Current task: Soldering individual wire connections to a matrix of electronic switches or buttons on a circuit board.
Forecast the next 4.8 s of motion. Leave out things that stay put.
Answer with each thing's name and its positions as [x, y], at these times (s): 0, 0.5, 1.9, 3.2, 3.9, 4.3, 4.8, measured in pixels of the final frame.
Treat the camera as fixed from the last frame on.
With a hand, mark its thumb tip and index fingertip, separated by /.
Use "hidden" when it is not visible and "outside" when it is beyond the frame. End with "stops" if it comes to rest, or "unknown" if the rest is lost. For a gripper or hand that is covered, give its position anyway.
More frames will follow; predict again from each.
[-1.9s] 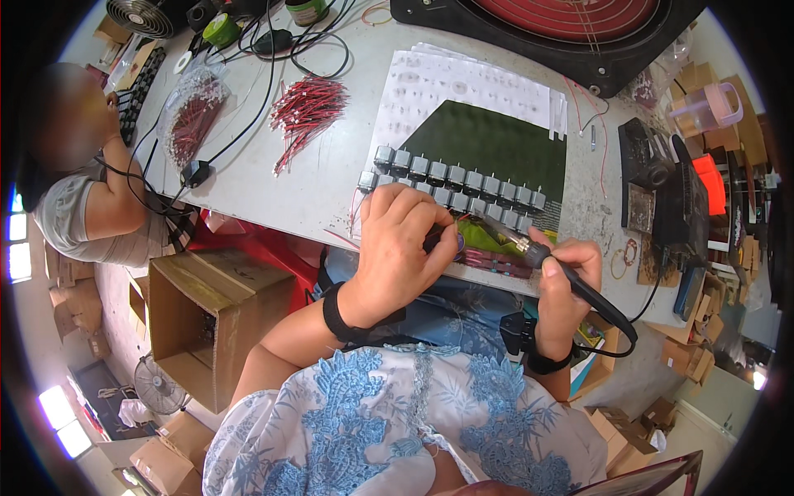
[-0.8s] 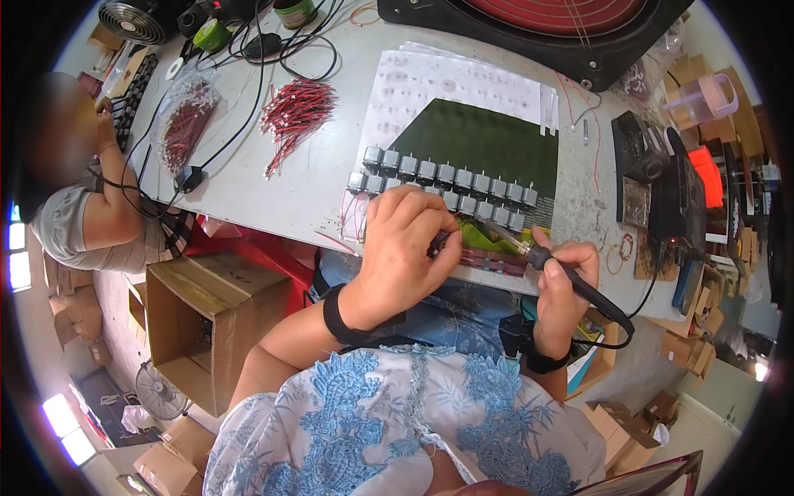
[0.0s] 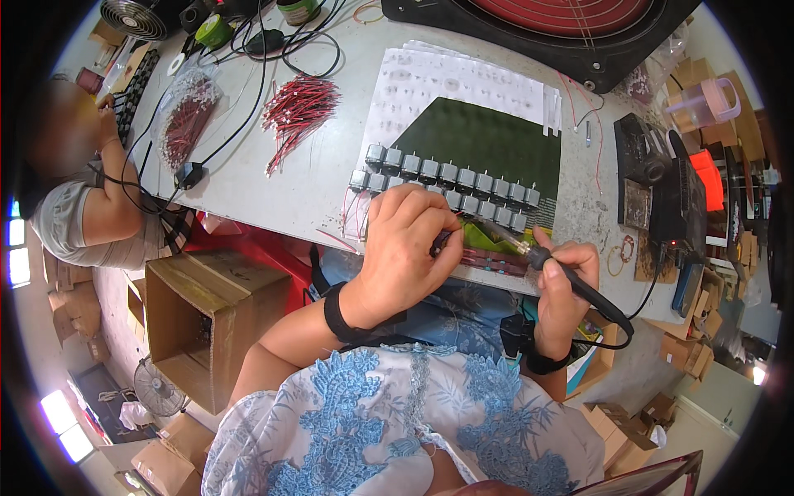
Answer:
black soldering iron: [548, 263] [552, 257] [569, 253] [555, 264] [551, 264] [554, 265] [566, 267]
short red wire: [463, 222] [460, 221] [441, 207] [463, 224] stops
left hand: [452, 233]/[451, 227] [449, 231]/[451, 223] [422, 212]/[420, 204] [445, 237]/[444, 232] stops
right hand: [546, 262]/[558, 259] [554, 256]/[564, 253] [573, 252]/[575, 252] [555, 263]/[567, 259] [550, 263]/[562, 260] [553, 263]/[564, 261] [568, 263]/[576, 260]

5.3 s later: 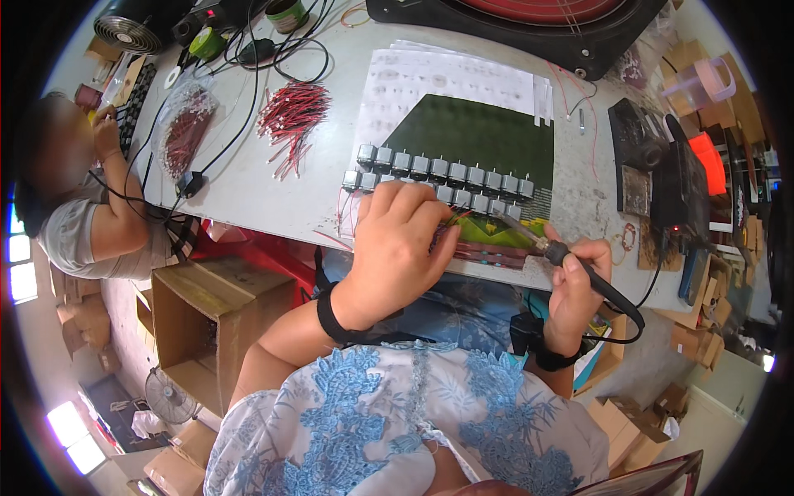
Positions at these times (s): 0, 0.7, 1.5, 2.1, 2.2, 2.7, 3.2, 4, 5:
black soldering iron: [566, 258] [565, 257] [559, 260] [554, 261] [557, 262] [557, 261] [572, 260] [676, 213] [590, 229]
short red wire: [460, 218] [457, 217] [473, 220] [472, 219] [472, 219] [467, 218] [478, 214] hidden hidden
left hand: [447, 228]/[444, 214] [438, 230]/[444, 216] [456, 233]/[463, 224] [457, 233]/[463, 225] [456, 234]/[462, 225] [453, 233]/[463, 228] [464, 234]/[473, 222] [453, 232]/[460, 228] [340, 178]/[334, 168]
right hand: [567, 256]/[577, 254] [567, 254]/[576, 252] [559, 259]/[570, 255] [553, 260]/[565, 257] [554, 260]/[566, 257] [561, 258]/[568, 257] [575, 258]/[584, 256] [684, 220]/[686, 216] [598, 233]/[597, 224]

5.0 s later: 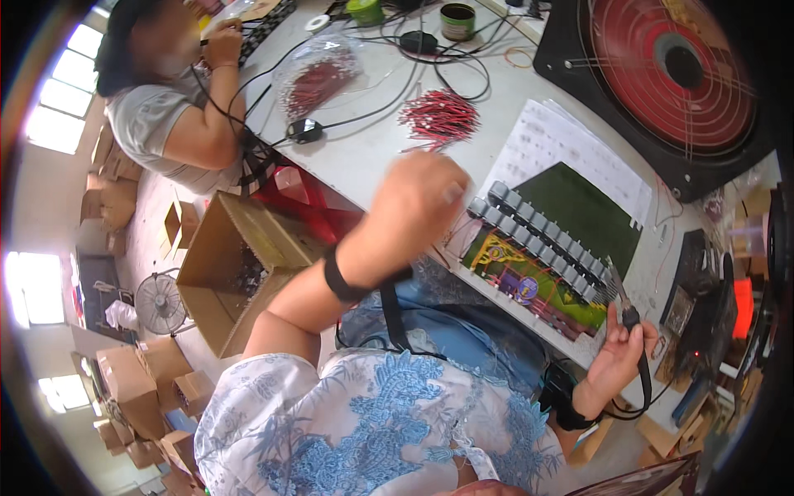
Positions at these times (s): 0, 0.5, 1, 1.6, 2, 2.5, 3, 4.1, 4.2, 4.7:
black soldering iron: [633, 325] [633, 317] [633, 319] [630, 318] [628, 323] [614, 347] [602, 345] [603, 344] stops
short red wire: hidden hidden hidden [448, 166] [502, 164] [574, 285] stops
left hand: [463, 198]/[464, 187] [419, 148]/[416, 142] [434, 148]/[434, 138] [462, 135]/[459, 131] [483, 164]/[490, 157] [551, 279]/[559, 277] stops
right hand: [638, 330]/[640, 323] [640, 324]/[639, 318] [638, 323]/[639, 318] [635, 323]/[634, 320] [633, 326]/[634, 320] [616, 346]/[622, 344] [604, 342]/[613, 343] [609, 342]/[611, 344] [610, 343]/[613, 345] [612, 343]/[618, 344]

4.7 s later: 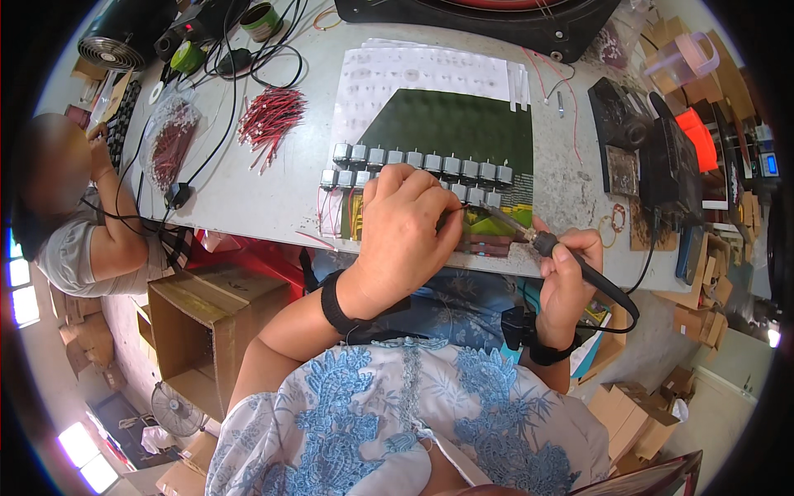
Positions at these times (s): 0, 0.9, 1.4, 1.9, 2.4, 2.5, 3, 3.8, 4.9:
black soldering iron: [555, 250] [557, 253] [555, 252] [554, 252] [559, 252] [560, 252] [561, 252] [569, 249] [576, 248]
short red wire: [465, 207] [478, 211] [479, 210] [479, 211] [481, 214] [481, 214] [468, 218] [468, 218] hidden
left hand: [451, 211]/[450, 207] [463, 217]/[467, 212] [464, 217]/[469, 212] [465, 215]/[469, 213] [464, 215]/[468, 213] [464, 214]/[468, 212] [452, 266]/[444, 219] [456, 271]/[470, 250] [455, 226]/[455, 220]
right hand: [558, 244]/[565, 242] [560, 248]/[568, 247] [557, 246]/[566, 245] [557, 246]/[564, 244] [563, 248]/[570, 246] [563, 249]/[570, 245] [565, 249]/[571, 246] [578, 249]/[578, 244] [583, 247]/[584, 244]

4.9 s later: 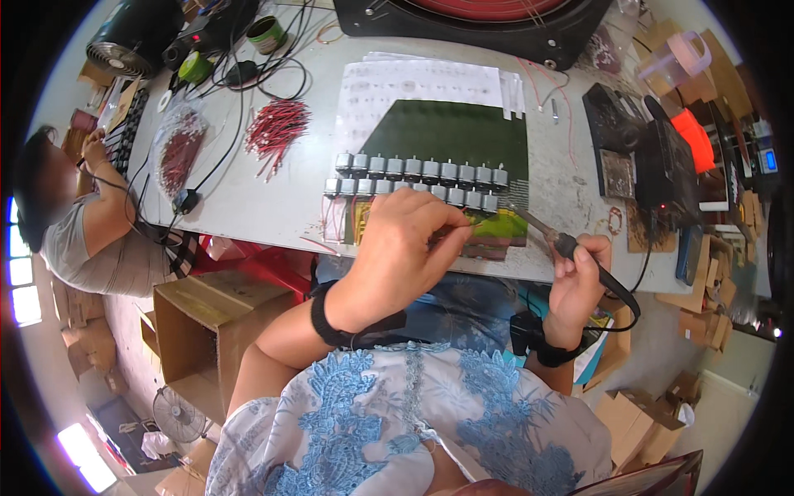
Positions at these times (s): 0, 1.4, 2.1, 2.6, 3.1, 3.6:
black soldering iron: [573, 252] [563, 255] [568, 259] [564, 258] [571, 257] [593, 253]
short red wire: [478, 223] [480, 215] [492, 217] [493, 216] [497, 215] hidden
left hand: [453, 231]/[453, 225] [469, 219]/[466, 216] [478, 221]/[480, 217] [479, 221]/[481, 218] [483, 220]/[484, 216] [443, 249]/[446, 227]
right hand: [580, 251]/[582, 248] [565, 251]/[574, 249] [571, 254]/[579, 252] [567, 252]/[576, 251] [574, 253]/[580, 251] [602, 252]/[598, 251]

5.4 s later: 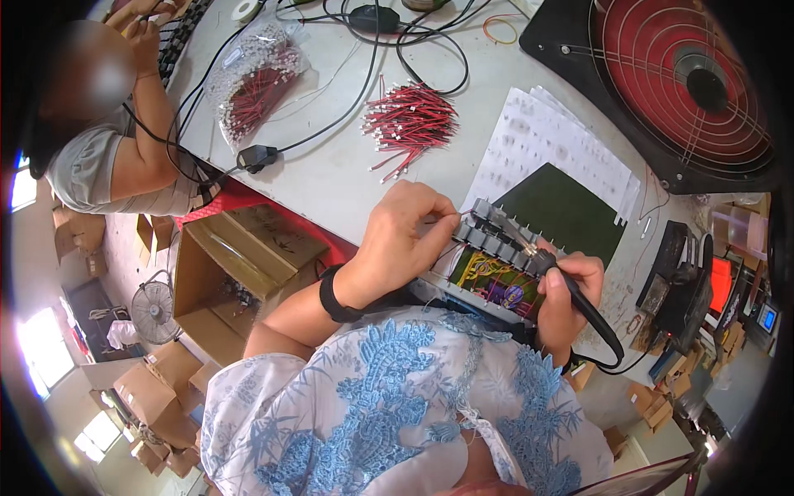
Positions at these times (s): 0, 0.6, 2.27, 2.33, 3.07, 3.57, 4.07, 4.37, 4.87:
black soldering iron: [548, 268] [550, 272] [550, 259] [547, 259] [544, 259] [553, 261] [544, 255] [548, 258] [682, 293]
short red wire: [460, 216] [468, 229] [462, 223] [462, 223] [462, 223] [463, 225] [463, 224] [464, 224] [456, 225]
left hand: [449, 219]/[448, 216] [456, 234]/[457, 231] [454, 229]/[454, 225] [453, 228]/[453, 224] [452, 229]/[453, 225] [453, 229]/[454, 225] [453, 229]/[454, 225] [455, 230]/[455, 225] [445, 229]/[445, 225]
right hand: [553, 272]/[564, 264] [551, 271]/[564, 268] [553, 259]/[562, 254] [551, 260]/[561, 256] [543, 258]/[555, 254] [556, 259]/[566, 255] [547, 257]/[556, 253] [550, 259]/[563, 253] [682, 295]/[684, 296]

